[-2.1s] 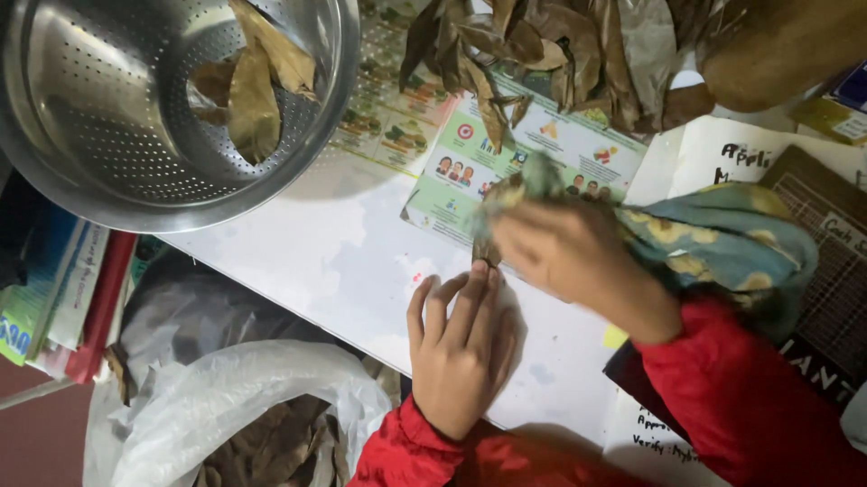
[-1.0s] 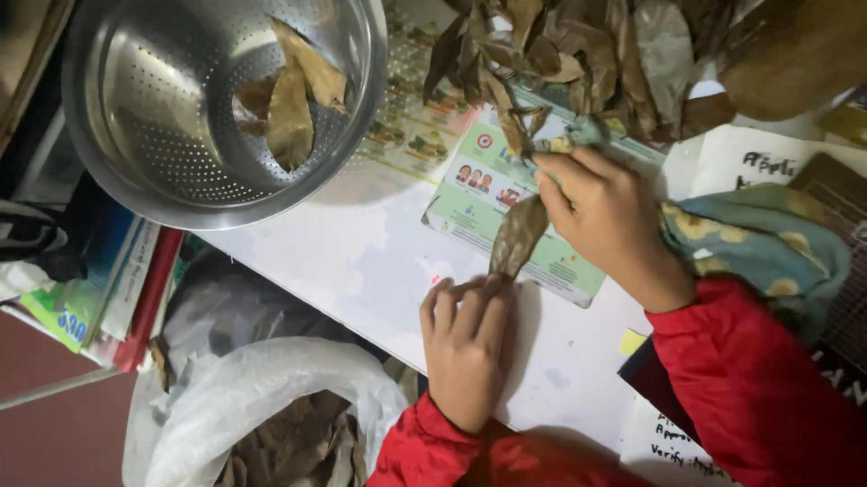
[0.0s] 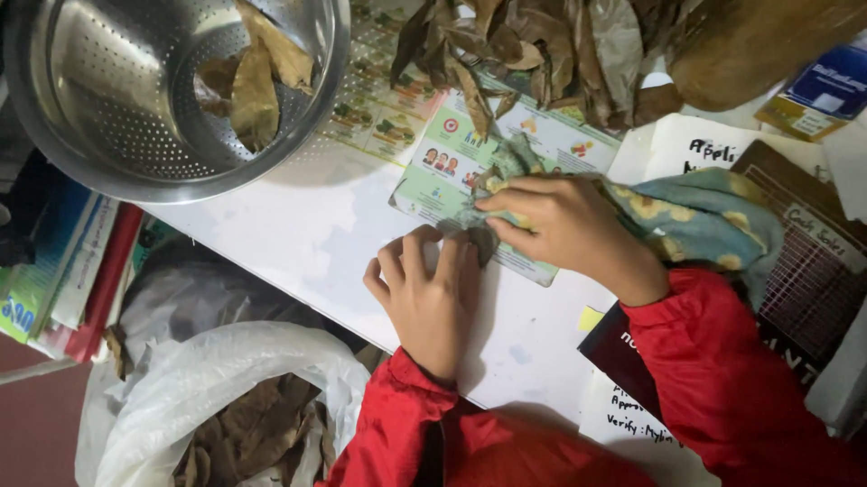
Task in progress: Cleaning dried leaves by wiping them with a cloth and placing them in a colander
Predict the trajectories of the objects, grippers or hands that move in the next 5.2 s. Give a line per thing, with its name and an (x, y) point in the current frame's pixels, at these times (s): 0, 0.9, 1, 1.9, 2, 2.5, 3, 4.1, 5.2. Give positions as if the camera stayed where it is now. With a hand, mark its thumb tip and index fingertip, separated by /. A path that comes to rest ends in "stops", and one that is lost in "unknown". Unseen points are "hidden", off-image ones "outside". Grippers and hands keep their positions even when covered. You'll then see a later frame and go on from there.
blue-green cloth with yellow flowers: (671, 216) (672, 213) (672, 212) (664, 215) (666, 216) (673, 221) (692, 220) (672, 221) (699, 213)
olive-brown dried leaf: (480, 241) (482, 221) (478, 210) (478, 221) (481, 219) (480, 220) (446, 225) (444, 238) (303, 161)
left hand: (466, 248)/(458, 250) (475, 287)/(476, 268) (474, 289)/(477, 270) (478, 285)/(480, 264) (475, 291)/(480, 264) (485, 288)/(479, 287) (454, 270)/(488, 227) (509, 312)/(479, 255) (293, 208)/(289, 194)
right hand: (485, 217)/(484, 212) (501, 207)/(487, 202) (493, 241)/(475, 240) (481, 176)/(478, 179) (491, 170)/(481, 164) (504, 145)/(496, 137) (514, 144)/(512, 133) (481, 215)/(467, 211) (519, 168)/(512, 159)

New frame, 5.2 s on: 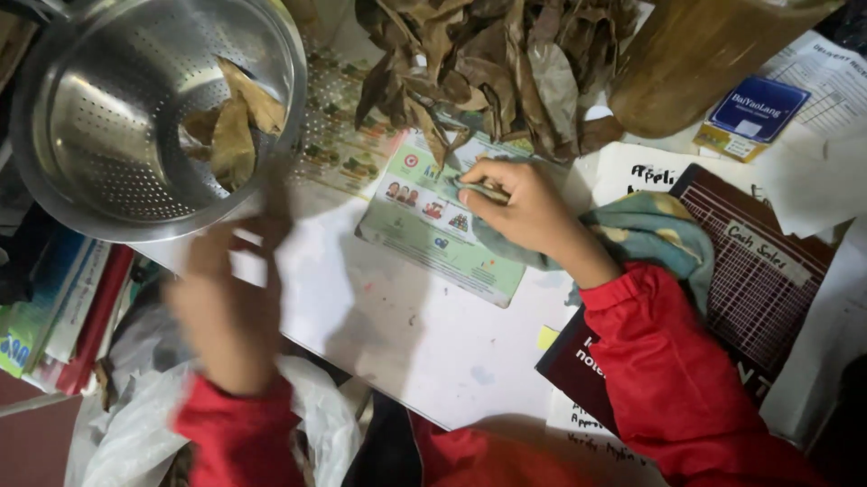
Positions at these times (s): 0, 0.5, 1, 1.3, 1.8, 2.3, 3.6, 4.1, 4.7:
blue-green cloth with yellow flowers: (630, 233) (626, 234) (623, 233) (622, 241) (599, 244) (617, 241) (593, 253) stops
olive-brown dried leaf: (275, 196) (211, 158) stops
crinkled tan dried leaf: hidden hidden (415, 45) (432, 192) (404, 241) (438, 256) (428, 292) (432, 281) (429, 282)
left hand: (257, 240)/(252, 227) (398, 68)/(392, 55) (421, 85)/(394, 18) (432, 224)/(419, 177) (405, 248)/(388, 254) (418, 282)/(428, 270) (436, 315)/(414, 242) (437, 315)/(438, 301) (434, 313)/(440, 288)
right hand: (467, 197)/(460, 188) (464, 193)/(468, 193) (463, 184)/(465, 172) (443, 198)/(461, 152) (437, 221)/(431, 226) (448, 228)/(450, 223) (448, 283)/(436, 275) (451, 251)/(437, 238) (441, 250)/(434, 247)

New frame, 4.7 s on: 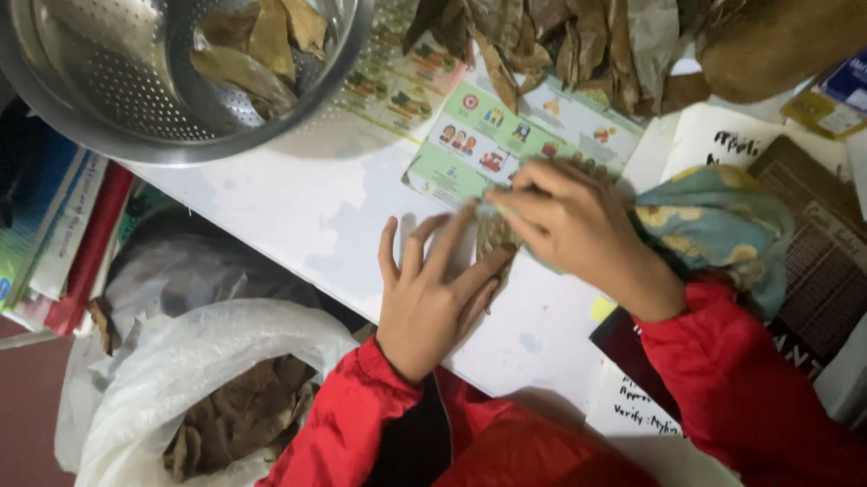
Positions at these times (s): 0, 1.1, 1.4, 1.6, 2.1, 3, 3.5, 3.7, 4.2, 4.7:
blue-green cloth with yellow flowers: (698, 219) (704, 230) (700, 225) (701, 218) (700, 236) (692, 235) (691, 237) (705, 232) (689, 232) (691, 229)
crinkled tan dried leaf: (494, 243) (504, 259) (506, 257) (505, 251) (505, 259) (504, 231) (512, 243) stops
left hand: (497, 278)/(508, 251) (512, 293)/(505, 249) (518, 297)/(499, 213) (523, 301)/(496, 208) (519, 311)/(497, 222) (521, 334)/(496, 208) (521, 283)/(498, 216) (529, 308)/(501, 208) (530, 325)/(502, 211) (525, 323)/(502, 206)
right hand: (508, 209)/(500, 204) (522, 233)/(512, 227) (530, 239)/(512, 230) (540, 251)/(527, 247) (518, 246)/(507, 238) (519, 261)/(508, 260) (541, 347)/(523, 339) (560, 244)/(540, 239) (562, 322)/(538, 320) (560, 301)/(543, 305)

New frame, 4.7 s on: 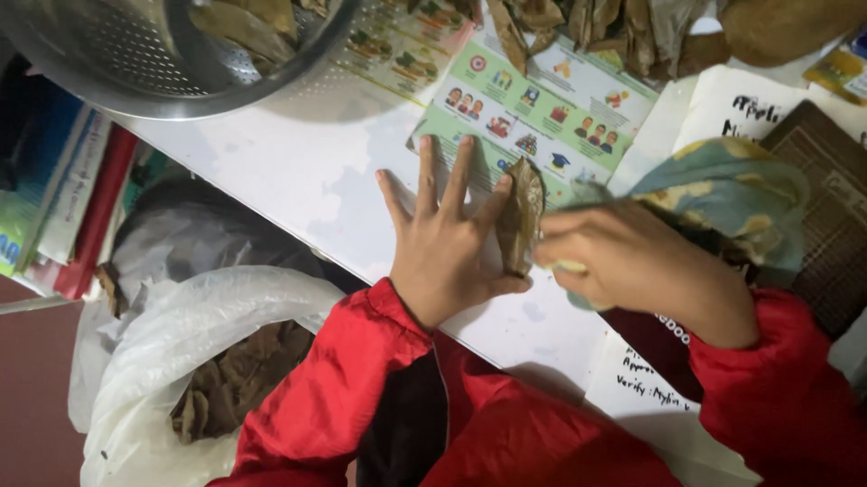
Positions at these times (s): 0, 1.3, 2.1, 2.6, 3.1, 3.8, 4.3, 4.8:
blue-green cloth with yellow flowers: (704, 196) (707, 200) (700, 204) (698, 202) (699, 195) stops
crinkled tan dried leaf: (520, 216) (494, 208) (502, 181) (502, 184) (493, 189) (502, 174) (505, 176) (491, 172)
left hand: (529, 292)/(510, 172) (481, 227)/(471, 199) (499, 278)/(494, 240) (507, 293)/(473, 248) (505, 285)/(476, 241) (497, 288)/(475, 246) (488, 287)/(473, 257) (486, 286)/(472, 244)
right hand: (566, 270)/(549, 275) (550, 196)/(545, 156) (507, 224)/(482, 213) (492, 229)/(477, 224) (514, 172)/(490, 174) (478, 234)/(474, 234) (481, 241)/(486, 253) (496, 221)/(481, 218)

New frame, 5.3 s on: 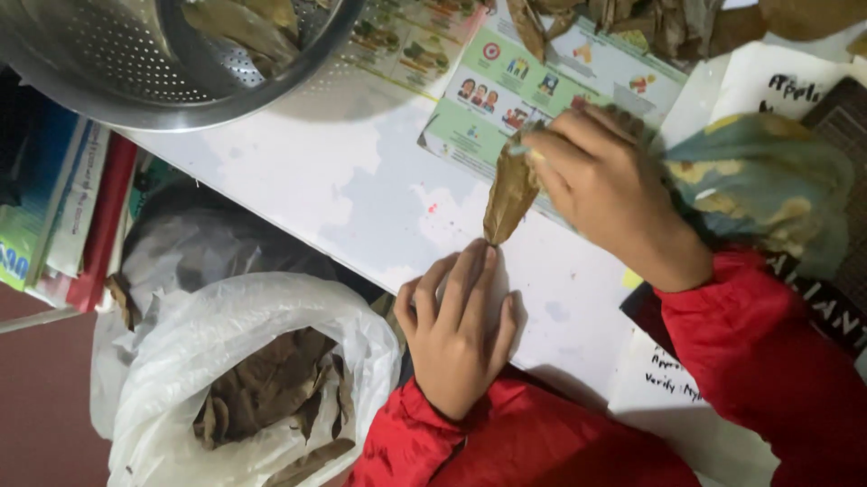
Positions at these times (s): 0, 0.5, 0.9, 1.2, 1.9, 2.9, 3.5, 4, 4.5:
blue-green cloth with yellow flowers: (738, 189) (751, 179) (769, 193) (762, 179) (762, 179) (744, 177) (762, 159) (772, 60) outside
crinkled tan dried leaf: (511, 189) (514, 185) (517, 186) (528, 189) (522, 183) (509, 198) (505, 196) (421, 145) outside
left hand: (511, 293)/(492, 251) (512, 275)/(494, 263) (504, 241)/(498, 207) (524, 245)/(524, 212) (505, 232)/(525, 192) (513, 227)/(475, 207) (509, 234)/(514, 212) (400, 199)/(428, 172) outside
right hand: (537, 147)/(529, 140) (551, 130)/(548, 112) (559, 174)/(529, 121) (545, 215)/(532, 203) (524, 181)/(560, 166) (527, 193)/(522, 191) (550, 99)/(547, 92) outside outside

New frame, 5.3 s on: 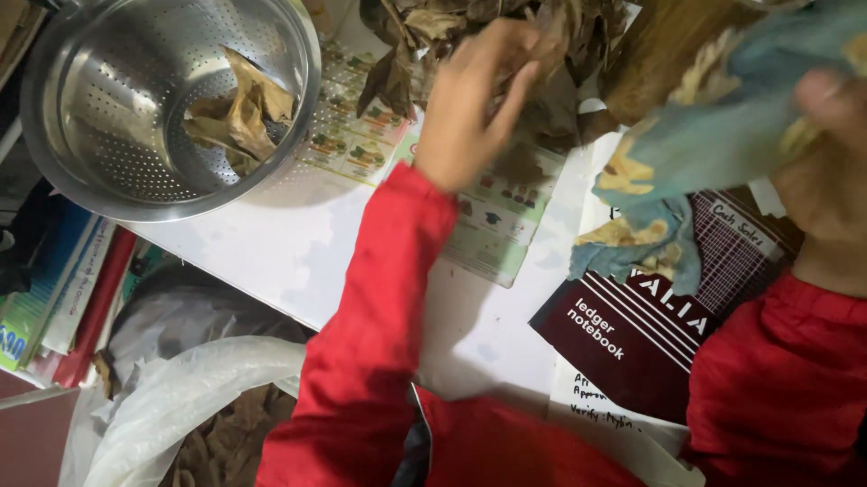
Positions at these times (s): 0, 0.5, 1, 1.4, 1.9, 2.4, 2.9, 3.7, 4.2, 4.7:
blue-green cloth with yellow flowers: (698, 135) (575, 166) (610, 227) (613, 228) (613, 228) (613, 228) (613, 228) (613, 228) (613, 228) (619, 219)
curled brown dried leaf: (539, 54) (451, 231) (406, 243) (409, 260) (409, 263) (402, 273) (396, 263) (454, 248) (460, 227) (457, 225)
narrow dried leaf: hidden hidden (414, 238) (414, 238) (414, 238) (414, 238) (431, 237) (513, 101) stops
left hand: (526, 70)/(528, 45) (455, 236)/(435, 221) (420, 256)/(394, 219) (425, 270)/(394, 242) (426, 275)/(399, 250) (414, 271)/(403, 259) (408, 262)/(396, 251) (461, 263)/(442, 215) (455, 266)/(459, 243) (458, 265)/(455, 222)
right hand: (791, 87)/(781, 77) (617, 156)/(650, 30) (643, 160)/(644, 148) (464, 229)/(469, 216) unknown

